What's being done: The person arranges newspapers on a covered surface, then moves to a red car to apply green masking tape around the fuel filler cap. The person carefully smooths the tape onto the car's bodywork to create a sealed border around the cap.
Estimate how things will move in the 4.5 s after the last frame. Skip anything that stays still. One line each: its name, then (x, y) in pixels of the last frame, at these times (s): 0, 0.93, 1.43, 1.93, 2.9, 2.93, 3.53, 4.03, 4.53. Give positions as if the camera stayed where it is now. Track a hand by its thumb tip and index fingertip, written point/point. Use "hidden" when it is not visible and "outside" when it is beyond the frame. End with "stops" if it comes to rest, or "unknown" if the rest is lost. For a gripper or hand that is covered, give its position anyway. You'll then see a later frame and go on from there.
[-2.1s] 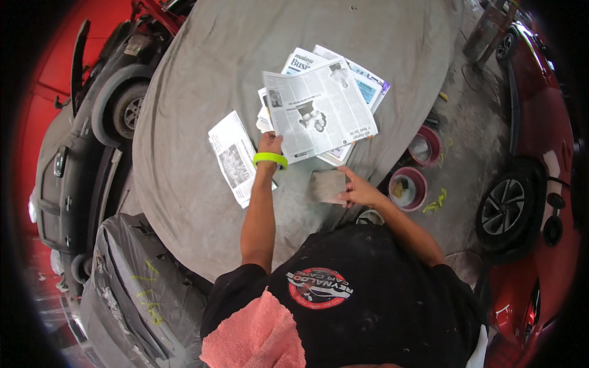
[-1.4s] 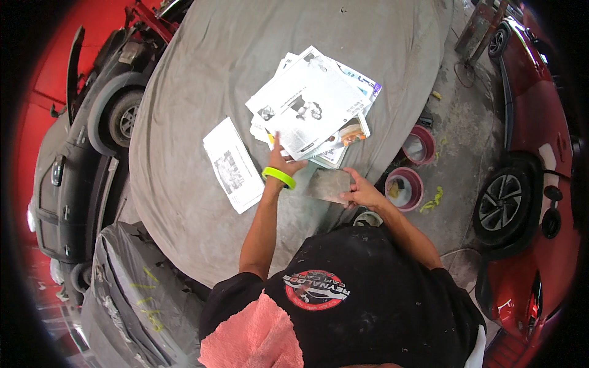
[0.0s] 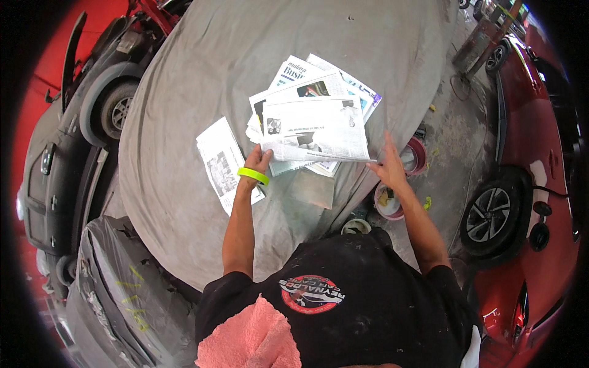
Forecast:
newspaper sheet: (315, 131) (308, 124) (309, 123) (306, 125) (308, 124) (307, 123) (310, 121) (307, 120) (303, 131)
flat metal scraper: (314, 190) (314, 190) (314, 190) (314, 190) (314, 190) (314, 190) (314, 190) (315, 190) (346, 190)
green masking tape roll: (253, 176) (254, 143) (254, 137) (254, 137) (264, 161) (263, 161) (265, 153) (274, 161) (269, 177)
left hand: (270, 151)/(270, 142) (264, 118)/(258, 121) (269, 112)/(259, 122) (269, 111)/(259, 121) (298, 146)/(293, 123) (298, 146)/(293, 124) (288, 130)/(269, 114) (290, 136)/(258, 126) (279, 153)/(258, 152)
right hand: (372, 161)/(387, 135) (351, 122)/(357, 130) (351, 119)/(358, 124) (310, 126)/(310, 108) (314, 142)/(316, 117) (319, 141)/(321, 117) (351, 147)/(359, 124) (324, 192)/(337, 187) (358, 183)/(356, 183)

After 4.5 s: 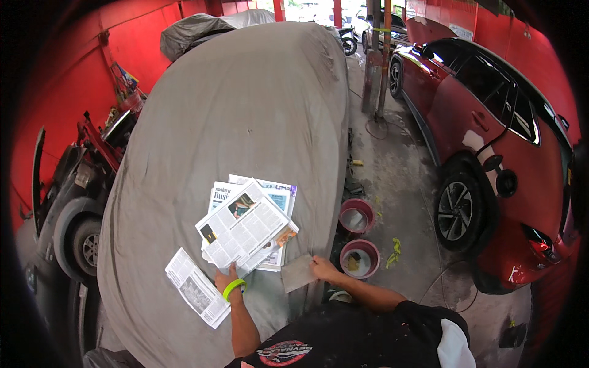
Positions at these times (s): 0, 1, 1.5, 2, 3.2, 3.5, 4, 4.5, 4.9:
newspaper sheet: (247, 241) (242, 246) (245, 237) (243, 241) (265, 239) (268, 244) stops
flat metal scraper: (299, 273) (300, 210) (295, 218) (288, 222) (295, 209) (296, 215) (300, 232) (290, 241) (282, 247)
green masking tape roll: (235, 288) (210, 283) (244, 277) (249, 247) (242, 244) (248, 248) stops
left hand: (235, 265)/(218, 270) (207, 261)/(206, 258) (248, 245)/(233, 234) (265, 222)/(262, 211) (266, 224)/(264, 210) (269, 226)/(266, 213) unknown
right hand: (309, 263)/(309, 264) (316, 214)/(318, 195) (305, 219)/(306, 201) (293, 227)/(293, 211) (295, 221)/(297, 203) (300, 230)/(300, 208) (311, 241)/(308, 219) (299, 248)/(298, 224) (283, 255)/(284, 231)

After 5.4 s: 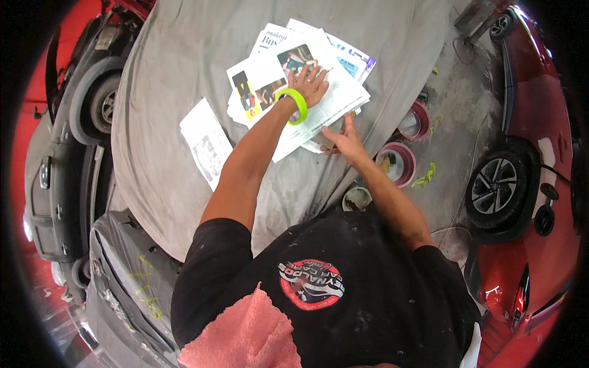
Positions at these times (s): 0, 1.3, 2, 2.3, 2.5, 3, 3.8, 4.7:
newspaper sheet: (318, 112) hidden (333, 86) (333, 85) (334, 86) (332, 75) (220, 148) (174, 165)
flat metal scraper: (331, 132) (334, 123) (331, 128) (324, 131) (319, 184) (364, 170) (342, 86) (305, 81)
stack of cut newspaper pieces: (207, 143) (207, 143) (207, 143) (207, 143) (207, 143) (207, 143) (215, 144) (172, 168)
green masking tape roll: (292, 106) hidden (283, 110) (281, 110) (282, 111) (297, 102) (211, 184) (182, 206)
right hand: (327, 132)/(340, 109) (331, 130)/(345, 104) (335, 137)/(342, 109) (322, 138)/(335, 111) (339, 175)/(326, 144) (384, 183)/(385, 155) (357, 99)/(372, 76) (311, 141)/(313, 131)

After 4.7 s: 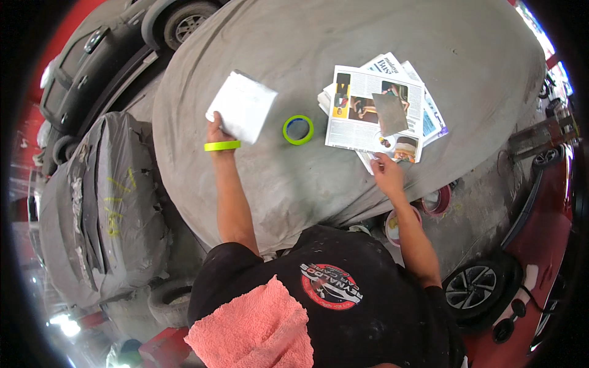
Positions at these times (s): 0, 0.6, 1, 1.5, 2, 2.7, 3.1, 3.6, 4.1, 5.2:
newspaper sheet: (242, 106) (216, 179) (271, 136) (398, 206) (427, 227) (426, 283) (467, 283) (455, 306) (487, 251) (491, 249)
stack of cut newspaper pieces: (242, 106) (217, 178) (275, 137) (417, 219) (442, 239) (439, 294) (475, 296) (464, 311) (496, 256) (499, 255)
green masking tape roll: (222, 145) (201, 212) (254, 199) (359, 175) (401, 199) (428, 265) (466, 274) (458, 289) (493, 235) (499, 228)
green masking tape roll: (297, 130) (303, 133) (391, 102) (396, 104) (396, 104) (396, 104) (396, 104) (396, 104) hidden hidden
left hand: (218, 113)/(224, 105) (196, 178)/(200, 161) (245, 132)/(250, 122) (394, 179)/(405, 166) (433, 200)/(433, 197) (446, 266)/(446, 263) (466, 282)/(473, 276) (456, 301)/(457, 297) (489, 249)/(489, 247) (495, 240)/(495, 237)
right hand: (370, 162)/(374, 156) (311, 148)/(304, 142) (385, 126)/(390, 107) (390, 254)/(388, 259) (390, 271)/(388, 274) (440, 287)/(430, 285) (435, 319)/(432, 317) (470, 331)/(462, 334) (479, 341)/(488, 344) (485, 290)/(483, 292)

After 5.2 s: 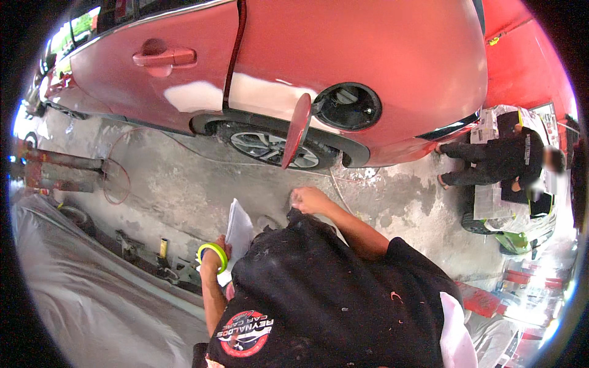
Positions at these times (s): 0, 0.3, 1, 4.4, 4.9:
green masking tape roll: (213, 258) (211, 253) (174, 254) (255, 290) (230, 322)
brown-framed eyeglasses: hidden hidden hidden (411, 287) (383, 263)
left hand: (228, 245)/(222, 242) (228, 244)/(225, 237) (213, 243)/(220, 223) (377, 260)/(399, 221) (335, 255)/(341, 243)
right hand: (296, 203)/(297, 195) (327, 222)/(339, 230) (243, 233)/(220, 207) (434, 306)/(426, 301) (419, 271)/(410, 266)

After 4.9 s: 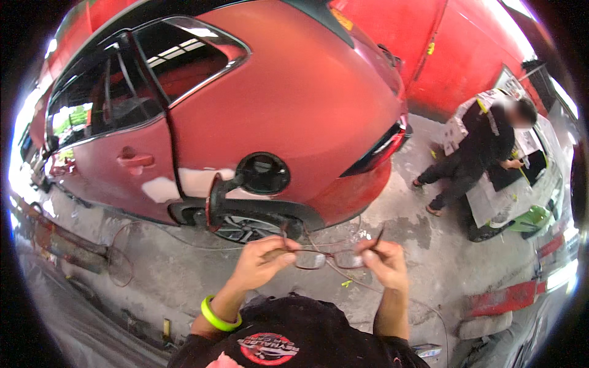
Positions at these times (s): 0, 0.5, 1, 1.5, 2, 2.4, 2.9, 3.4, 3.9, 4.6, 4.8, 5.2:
green masking tape roll: (221, 315) (260, 294) (209, 306) (157, 312) (260, 285) (284, 270) (283, 281) (285, 274) (308, 270) (303, 274) (300, 267) (287, 259)
brown-framed eyeglasses: (329, 258) (379, 267) (365, 331) hidden hidden hidden hidden hidden hidden hidden hidden hidden
left hand: (290, 258)/(293, 249) (329, 275)/(323, 252) outside outside (289, 271)/(287, 269) (310, 251)/(313, 249) (296, 275)/(305, 266) (299, 272)/(308, 266) (288, 270)/(283, 259) (296, 273)/(294, 266) (290, 265)/(288, 255) (293, 267)/(301, 264)
right hand: (363, 256)/(358, 257) (421, 268)/(421, 255) (460, 344)/(485, 320) (487, 308)/(462, 308) (276, 281)/(277, 274) (280, 287)/(286, 278) (283, 281)/(289, 278) (288, 280)/(290, 274) (308, 259)/(306, 262) (303, 264)/(303, 267) (301, 267)/(297, 266) (295, 273)/(291, 265)

